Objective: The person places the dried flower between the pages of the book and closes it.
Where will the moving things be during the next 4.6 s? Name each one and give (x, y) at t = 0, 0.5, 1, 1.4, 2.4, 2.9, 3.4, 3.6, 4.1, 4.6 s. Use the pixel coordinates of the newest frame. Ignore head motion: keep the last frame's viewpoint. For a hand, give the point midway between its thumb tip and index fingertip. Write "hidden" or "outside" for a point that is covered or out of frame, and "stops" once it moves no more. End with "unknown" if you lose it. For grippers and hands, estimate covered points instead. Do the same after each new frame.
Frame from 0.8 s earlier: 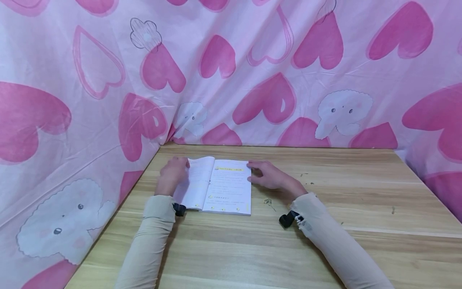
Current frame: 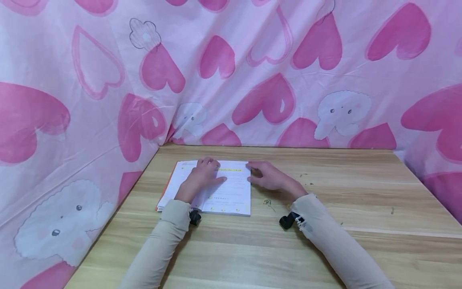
dried flower with greenish head: (269, 204) (269, 204) (269, 204) (267, 198) (265, 200) (260, 192) (254, 185) (250, 182) (241, 176) (231, 176)
right hand: (247, 172) (255, 180) (269, 202) (270, 206) (278, 201) (273, 195) (264, 190) (260, 189) (250, 183) (238, 182)

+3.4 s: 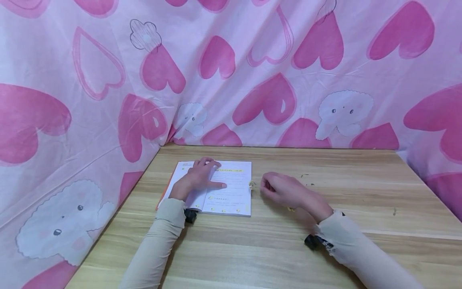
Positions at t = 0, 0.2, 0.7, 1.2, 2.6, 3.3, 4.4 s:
dried flower with greenish head: (254, 185) (250, 182) (241, 177) (231, 177) (230, 181) hidden hidden
left hand: (223, 176) (223, 176) (224, 176) (221, 174) (223, 177) (247, 200) (247, 195)
right hand: (264, 191) (261, 189) (250, 183) (239, 183) (248, 173) (249, 173) (251, 176)

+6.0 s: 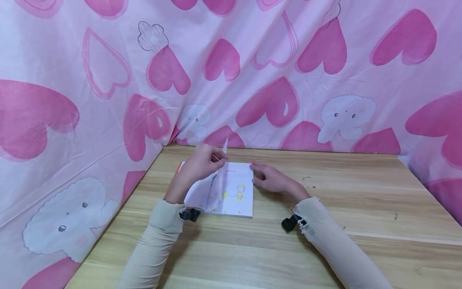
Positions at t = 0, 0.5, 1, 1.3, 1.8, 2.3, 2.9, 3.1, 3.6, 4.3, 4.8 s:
left hand: (226, 161) (209, 155) (194, 156) (188, 162) (180, 173) (193, 165) (226, 174) (226, 174) unknown
right hand: (251, 174) (251, 175) (251, 174) (251, 174) (251, 174) (251, 174) (250, 174) (250, 175) (251, 176) (271, 185) (292, 201)

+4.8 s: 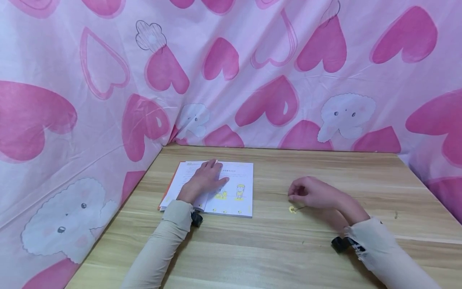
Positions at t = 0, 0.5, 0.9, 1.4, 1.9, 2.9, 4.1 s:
dried yellow flower with thin stem: (295, 210) (295, 209) (289, 200) (286, 194) (284, 194) (273, 181) (238, 176)
right hand: (292, 201) (304, 206) (304, 203) (300, 200) (298, 199) (279, 191) (246, 185)

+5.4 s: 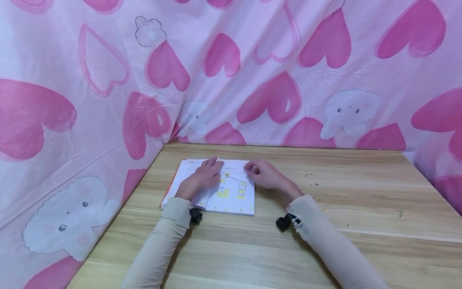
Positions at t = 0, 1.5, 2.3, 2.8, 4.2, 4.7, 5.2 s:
paperback book with orange cover: (212, 187) (213, 185) (216, 185) (226, 183) (231, 187) stops
left hand: (221, 168) (198, 166) (209, 156) (220, 158) (246, 169) (251, 173) (257, 181)

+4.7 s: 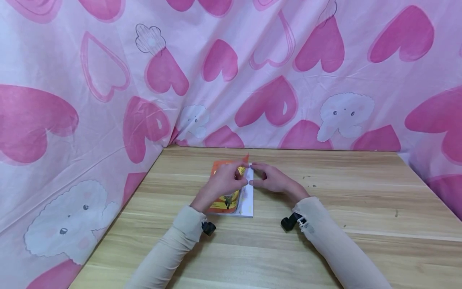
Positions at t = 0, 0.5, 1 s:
left hand: (249, 175) (255, 182) (256, 183)

